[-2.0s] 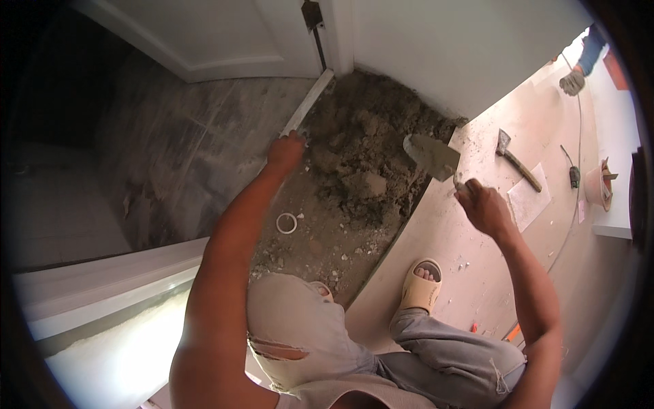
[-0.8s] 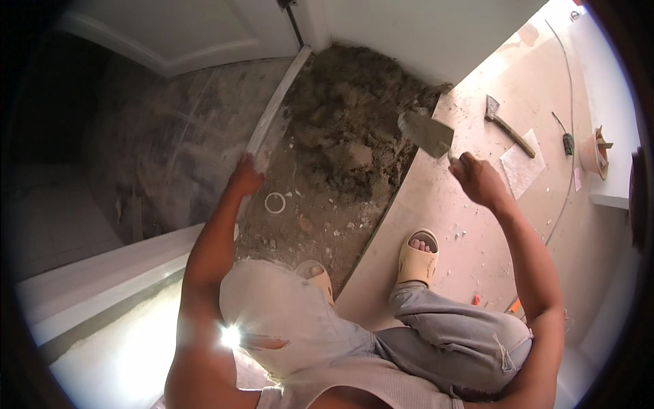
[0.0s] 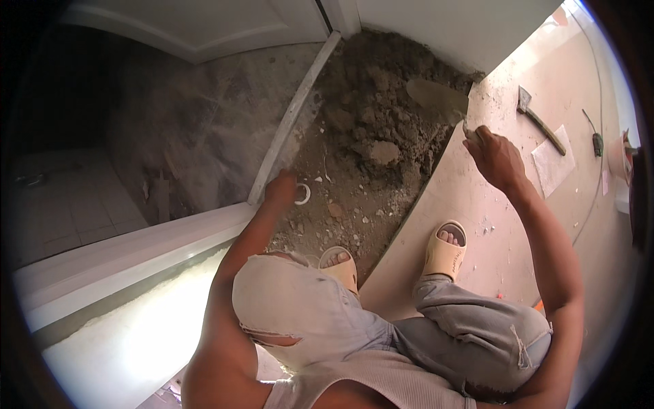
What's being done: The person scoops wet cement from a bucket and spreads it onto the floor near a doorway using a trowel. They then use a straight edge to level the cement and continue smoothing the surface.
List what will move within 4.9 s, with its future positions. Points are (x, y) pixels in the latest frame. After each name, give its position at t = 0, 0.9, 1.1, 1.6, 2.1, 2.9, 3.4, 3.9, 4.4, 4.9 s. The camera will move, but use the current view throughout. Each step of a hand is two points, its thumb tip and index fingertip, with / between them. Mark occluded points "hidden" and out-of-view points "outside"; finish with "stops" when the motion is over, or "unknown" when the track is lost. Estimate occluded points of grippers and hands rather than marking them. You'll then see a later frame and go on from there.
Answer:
steel trowel with wooden handle: (443, 102) (440, 111) (373, 158) (416, 130) (438, 80) (429, 165) (424, 112) (387, 110) (433, 89) (466, 92)
white plastic ring: (300, 193) (213, 64) stops
left hand: (295, 191)/(293, 185) (282, 161)/(267, 143) (285, 169)/(269, 146) (283, 175)/(267, 147) (286, 177)/(269, 148) stops
right hand: (468, 144)/(478, 142) (460, 146)/(469, 149) (412, 177)/(414, 191) (434, 136)/(437, 160) (456, 122)/(466, 116) (454, 188)/(464, 183) (444, 134)/(446, 135) (400, 122)/(404, 137) (456, 110)/(455, 123) (481, 109)/(486, 117)

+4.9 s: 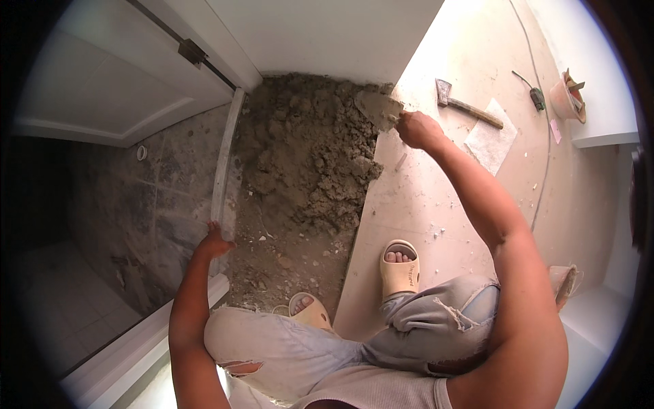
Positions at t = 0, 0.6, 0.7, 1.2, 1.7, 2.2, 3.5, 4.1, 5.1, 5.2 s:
steel trowel with wooden handle: (381, 110) (388, 111) (392, 121) (393, 175) (388, 157) (379, 113) (296, 84) (330, 98) (287, 165) (294, 183)
right hand: (401, 123)/(408, 127) (405, 121)/(411, 133) (410, 132)/(414, 145) (411, 192)/(412, 203) (410, 179)/(417, 172) (398, 142)/(405, 137) (314, 88)/(317, 84) (331, 105)/(336, 120) (307, 183)/(311, 172) (317, 198)/(317, 187)

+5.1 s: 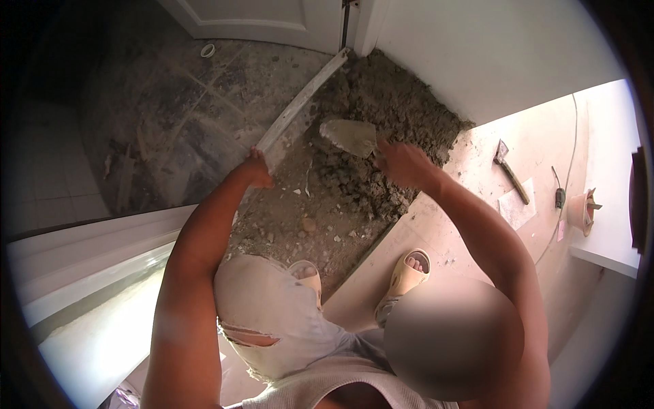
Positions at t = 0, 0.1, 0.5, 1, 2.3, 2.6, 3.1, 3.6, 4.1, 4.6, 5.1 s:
steel trowel with wooden handle: (354, 138) (353, 158) (436, 134) (375, 146) (454, 147) (471, 145) (442, 191) (461, 285) (380, 362) (380, 362) hidden
long aluminium straight edge: hidden hidden hidden hidden hidden hidden hidden (479, 374) (479, 374) (479, 374) (436, 379)
left hand: (272, 189)/(257, 150) (270, 189)/(255, 150) (270, 188)/(255, 149) (269, 189)/(254, 150) (263, 189)/(249, 151) (265, 190)/(248, 153) (253, 191)/(241, 155) (253, 175)/(255, 151) (322, 177)/(313, 160) (348, 152)/(328, 158) (380, 164)/(342, 157)
right hand: (379, 162)/(382, 155) (383, 179)/(384, 170) (440, 159)/(437, 158) (387, 176)/(392, 174) (465, 168)/(469, 171) (478, 156)/(474, 170) (452, 210)/(452, 217) (433, 312)/(439, 309) (320, 344)/(318, 344) (405, 406)/(401, 405) (386, 391)/(394, 396)

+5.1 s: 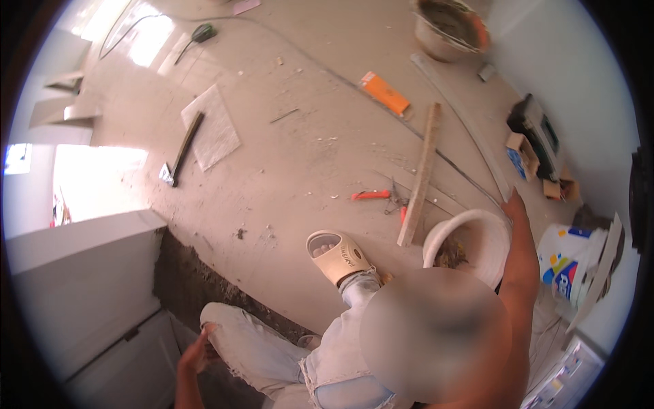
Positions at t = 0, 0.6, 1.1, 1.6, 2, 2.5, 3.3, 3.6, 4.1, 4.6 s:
long aluminium straight edge: (484, 153) (429, 94) outside (235, 62) (224, 136) (253, 171) (243, 162) (265, 186) (244, 220) (248, 271)
wooden batten: (422, 176) (422, 176) (422, 176) (422, 176) (422, 176) (426, 162) (397, 56) (383, 69) (419, 133) (384, 165)
left hand: (204, 330)/(216, 335) (242, 292)/(223, 271) (345, 281)/(328, 235) (245, 253)/(188, 229) (187, 295)/(179, 283) (196, 331)/(193, 323) (197, 330)/(192, 321) (200, 332)/(192, 319) (190, 331)/(178, 318) (201, 351)/(187, 348)
right hand: (502, 206)/(514, 189) (493, 155)/(500, 135) unknown

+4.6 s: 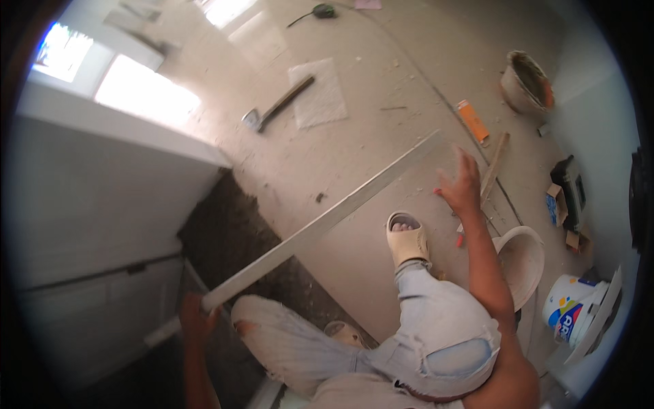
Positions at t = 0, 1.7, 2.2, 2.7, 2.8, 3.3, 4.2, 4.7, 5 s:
long aluminium straight edge: (301, 239) (340, 157) (339, 120) (329, 128) (329, 127) (337, 144) (302, 140) (297, 150) (308, 159)
left hand: (218, 308)/(203, 300) (321, 184)/(310, 177) (298, 180)/(285, 171) (273, 158)/(270, 155) (272, 158)/(270, 155) (282, 179)/(281, 176) (243, 179)/(243, 178) (239, 191)/(242, 193) (252, 203)/(253, 205)
right hand: (440, 177)/(455, 153) (382, 136)/(377, 126) (391, 97)/(389, 90) (388, 108)/(384, 100) (388, 107)/(384, 99) (398, 117)/(394, 109) (349, 117)/(345, 110) (343, 125)/(342, 119) (355, 130)/(355, 125)

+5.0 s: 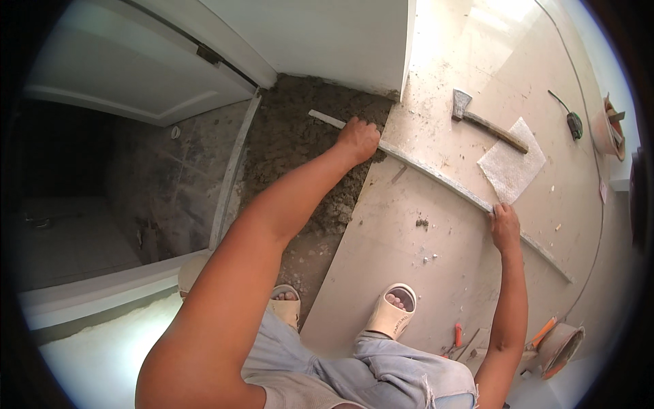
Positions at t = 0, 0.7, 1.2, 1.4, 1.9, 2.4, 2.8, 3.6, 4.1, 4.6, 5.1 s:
long aluminium straight edge: (448, 182) (426, 228) (436, 253) (429, 266) (436, 208) (450, 220) (456, 195) (416, 207) (438, 189) (467, 167) (430, 137)
left hand: (371, 141)/(368, 142) (348, 202)/(347, 200) (372, 234)/(373, 231) (366, 250)/(367, 248) (372, 172)/(373, 171) (397, 192)/(401, 188) (400, 155)/(400, 151) (351, 183)/(352, 174) (380, 159)/(379, 154) (402, 123)/(402, 122) (345, 101)/(345, 94)
right hand: (491, 215)/(496, 212) (479, 252)/(482, 246) (502, 280)/(506, 271) (499, 288)/(499, 278) (495, 255)/(498, 246) (507, 268)/(511, 261) (500, 245)/(504, 238) (482, 244)/(483, 233) (500, 230)/(503, 226) (508, 211)/(513, 203) (477, 168)/(479, 160)

